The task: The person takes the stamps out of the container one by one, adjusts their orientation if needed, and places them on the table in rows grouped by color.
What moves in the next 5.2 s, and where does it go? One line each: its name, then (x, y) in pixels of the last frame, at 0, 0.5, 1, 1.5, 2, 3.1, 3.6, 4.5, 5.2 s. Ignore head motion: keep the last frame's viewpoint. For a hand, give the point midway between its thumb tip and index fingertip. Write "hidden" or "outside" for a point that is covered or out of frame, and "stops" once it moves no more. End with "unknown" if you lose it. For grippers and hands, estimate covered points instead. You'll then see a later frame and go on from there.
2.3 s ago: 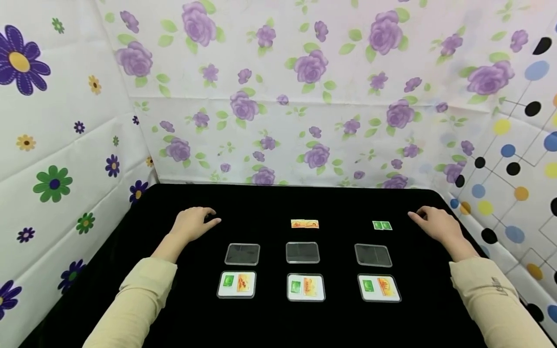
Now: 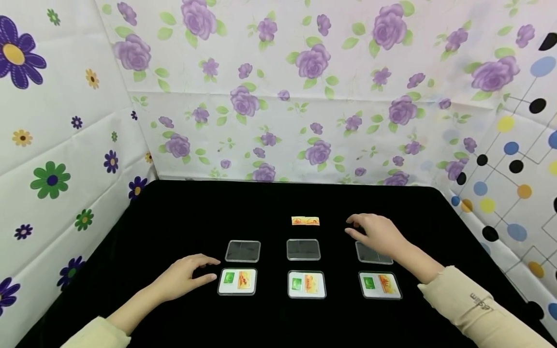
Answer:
left hand: (217, 267) (223, 275) stops
right hand: (342, 227) (306, 242) (274, 261) (250, 281) (234, 275) (226, 277) stops

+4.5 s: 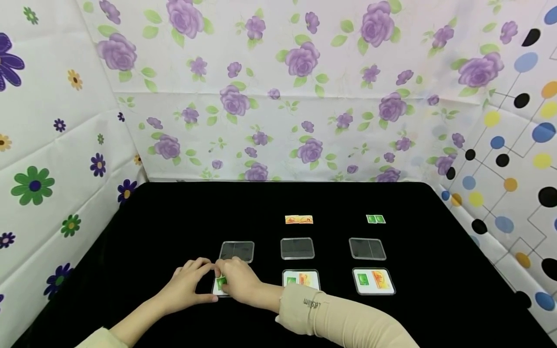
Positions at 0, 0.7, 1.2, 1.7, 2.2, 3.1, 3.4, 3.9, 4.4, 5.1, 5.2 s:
green postage stamp: (222, 282) (218, 285) (220, 282) (233, 280) (249, 282) (272, 276) (283, 275) (302, 259) (319, 247) (340, 231) (344, 227)
right hand: (219, 279) (219, 277) (220, 275) (230, 273) (244, 277) (267, 271) (278, 269) (296, 255) (314, 242) (335, 227) (339, 224)

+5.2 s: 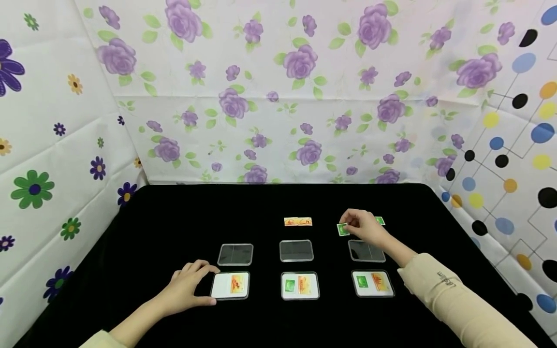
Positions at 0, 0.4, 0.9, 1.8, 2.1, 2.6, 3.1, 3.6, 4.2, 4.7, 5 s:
green postage stamp: (343, 229) (355, 220) (362, 217) stops
right hand: (338, 225) (350, 216) (356, 213) (355, 215) (356, 216) (357, 216) (357, 216) (355, 217) (358, 215) (351, 215) (347, 215)

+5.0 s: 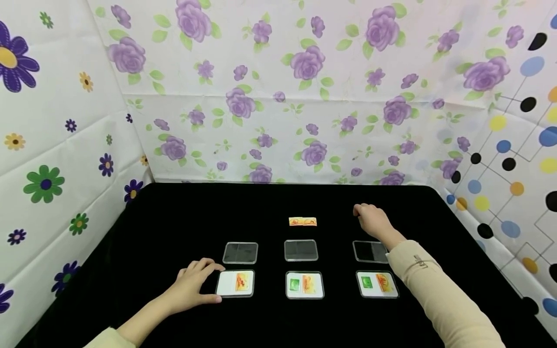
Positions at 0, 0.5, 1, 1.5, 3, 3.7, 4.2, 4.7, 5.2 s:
right hand: (351, 215) (331, 218) (317, 219) (292, 232) (242, 275) (239, 279) stops

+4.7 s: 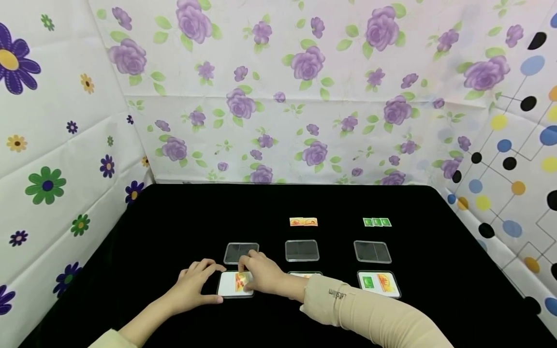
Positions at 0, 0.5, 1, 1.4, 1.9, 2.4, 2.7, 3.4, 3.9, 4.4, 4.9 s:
orange-yellow postage stamp: (242, 282) (240, 283) (241, 282) (248, 267) (255, 253) (264, 244) (275, 236) (285, 221) stops
right hand: (240, 279) (241, 280) (240, 274) (245, 259) (252, 245) (263, 237) (274, 229) (282, 217) stops

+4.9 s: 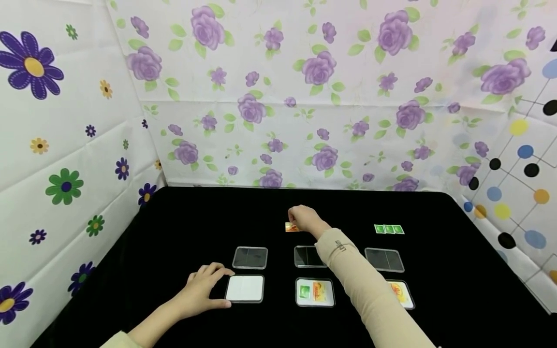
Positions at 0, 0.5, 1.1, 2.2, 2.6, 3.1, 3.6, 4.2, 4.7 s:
left hand: (231, 286) (231, 286) (231, 286) (231, 285) (231, 286) (232, 285) (236, 284) (263, 279) (291, 283)
right hand: (290, 220) (291, 221) (291, 221) (297, 218) (303, 221) (305, 227) (310, 234) (312, 244) (309, 257)

